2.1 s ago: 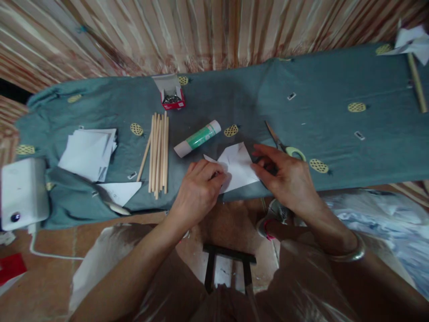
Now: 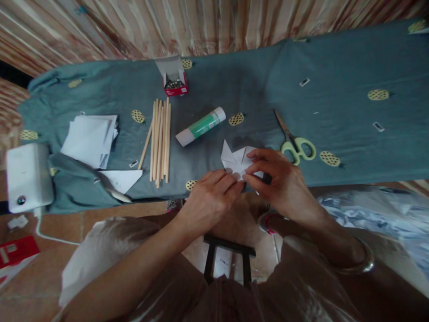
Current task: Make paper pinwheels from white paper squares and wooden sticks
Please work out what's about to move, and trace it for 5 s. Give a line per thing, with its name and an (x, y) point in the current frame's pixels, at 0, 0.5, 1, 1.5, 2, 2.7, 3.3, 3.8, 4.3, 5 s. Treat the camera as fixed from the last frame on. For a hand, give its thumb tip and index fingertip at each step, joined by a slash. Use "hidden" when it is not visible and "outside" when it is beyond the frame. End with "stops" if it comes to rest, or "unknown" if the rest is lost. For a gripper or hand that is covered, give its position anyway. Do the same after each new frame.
white folded paper pinwheel: (240, 165) (239, 166) (239, 165) (239, 165) (240, 164) (243, 164) (246, 162) (248, 163) stops
left hand: (240, 191)/(241, 185) (239, 190)/(241, 185) (239, 189)/(240, 185) (239, 189)/(240, 184) (240, 188)/(240, 184) (238, 187)/(240, 182) (232, 172)/(234, 170) (247, 187)/(247, 180) (243, 186)/(245, 182) (244, 187)/(243, 185)
right hand: (249, 173)/(247, 179) (249, 173)/(247, 176) (250, 173)/(247, 176) (248, 173)/(240, 174) (248, 178)/(237, 174) (258, 173)/(246, 166) (268, 163)/(264, 151) (268, 166)/(267, 156) (277, 171)/(258, 161) (265, 176)/(262, 176)

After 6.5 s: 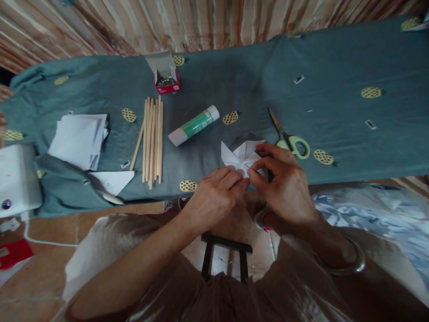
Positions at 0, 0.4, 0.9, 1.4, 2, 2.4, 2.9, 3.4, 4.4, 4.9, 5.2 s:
right hand: (253, 168)/(252, 173) (253, 169)/(252, 173) (252, 169)/(252, 173) (252, 172)/(249, 169) (252, 173)/(246, 167) (252, 173)/(245, 166) (251, 172)/(245, 166) (252, 173)/(246, 165) (251, 174)/(241, 169) (252, 173)/(239, 169) (252, 174)/(238, 167)

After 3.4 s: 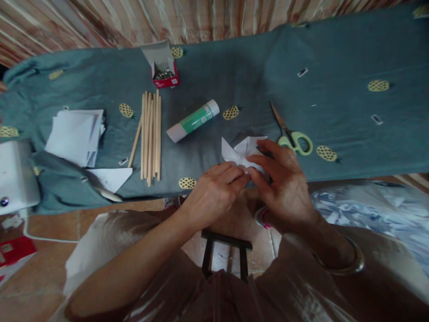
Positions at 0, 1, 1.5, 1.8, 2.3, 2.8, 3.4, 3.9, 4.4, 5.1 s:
white folded paper pinwheel: (244, 157) (243, 157) (244, 156) (243, 155) (244, 156) (244, 157) (240, 160) (233, 157) (221, 154) (234, 162)
left hand: (244, 186)/(248, 180) (245, 185)/(247, 181) (245, 183)/(244, 177) (246, 183)/(245, 176) (246, 183)/(245, 175) (243, 185)/(245, 175) (228, 164)/(218, 130) (234, 161)/(229, 156) (227, 157)/(224, 153) (240, 166)/(234, 161)
right hand: (252, 170)/(247, 161) (251, 171)/(242, 166) (253, 169)/(239, 166) (253, 171)/(238, 164) (259, 160)/(255, 140) (256, 155)/(258, 137) (256, 159)/(260, 133) (248, 156)/(257, 127) (245, 178)/(239, 172) (245, 168)/(244, 170)

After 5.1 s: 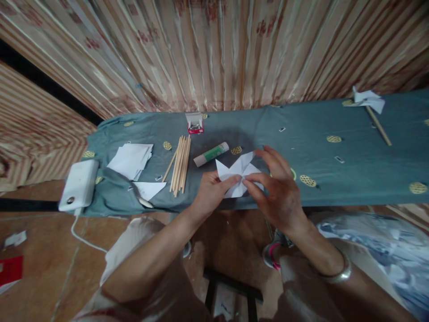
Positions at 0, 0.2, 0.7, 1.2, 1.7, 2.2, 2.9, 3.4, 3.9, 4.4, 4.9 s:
white folded paper pinwheel: (241, 176) (240, 177) (242, 177) (241, 178) (240, 177) (228, 166) (207, 163) (211, 163) (190, 149) (138, 133) (156, 141)
left hand: (244, 177)/(241, 177) (245, 178)/(241, 178) (245, 180)/(242, 179) (244, 181)/(242, 181) (243, 177)/(239, 177) (231, 167)/(227, 167) (210, 163)/(210, 163) (213, 163)/(215, 163) (189, 150)/(191, 151) (138, 132)/(143, 135) (155, 141)/(160, 143)
right hand: (247, 180)/(247, 182) (247, 180)/(247, 182) (246, 179)/(245, 183) (245, 180)/(245, 184) (246, 181)/(246, 180) (253, 166)/(250, 155) (205, 165)/(211, 149) (212, 163)/(215, 154) (207, 126)/(208, 124) (196, 127)/(194, 130) unknown

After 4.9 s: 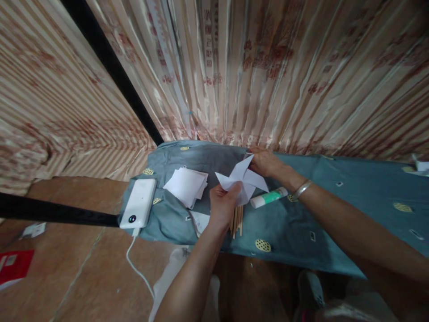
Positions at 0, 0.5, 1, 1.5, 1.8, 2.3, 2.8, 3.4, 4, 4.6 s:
white folded paper pinwheel: (242, 182) (241, 183) (244, 180) (294, 208) (308, 217) (315, 218) stops
small metal thumbtack: hidden hidden (269, 170) (318, 223) (319, 224) (319, 221) (319, 221) (318, 221) (320, 222) (317, 223)
left hand: (245, 182)/(242, 183) (244, 183)/(241, 182) (247, 182)/(243, 182) (298, 209)/(292, 207) (314, 219)/(309, 217) (321, 221)/(312, 222) (320, 221)/(311, 222) (318, 222)/(311, 222) (321, 223)/(311, 224) (325, 224)/(311, 223)

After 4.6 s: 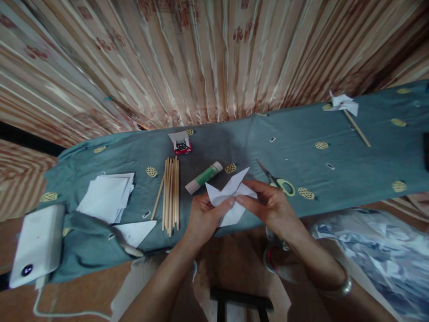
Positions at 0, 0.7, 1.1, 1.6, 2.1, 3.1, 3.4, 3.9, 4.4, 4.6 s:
left hand: (238, 199)/(234, 199) (238, 200)/(234, 206) (236, 199)/(234, 204) (234, 197)/(233, 192) (233, 198)/(232, 196) (233, 198)/(232, 197) (234, 196)/(230, 189) stops

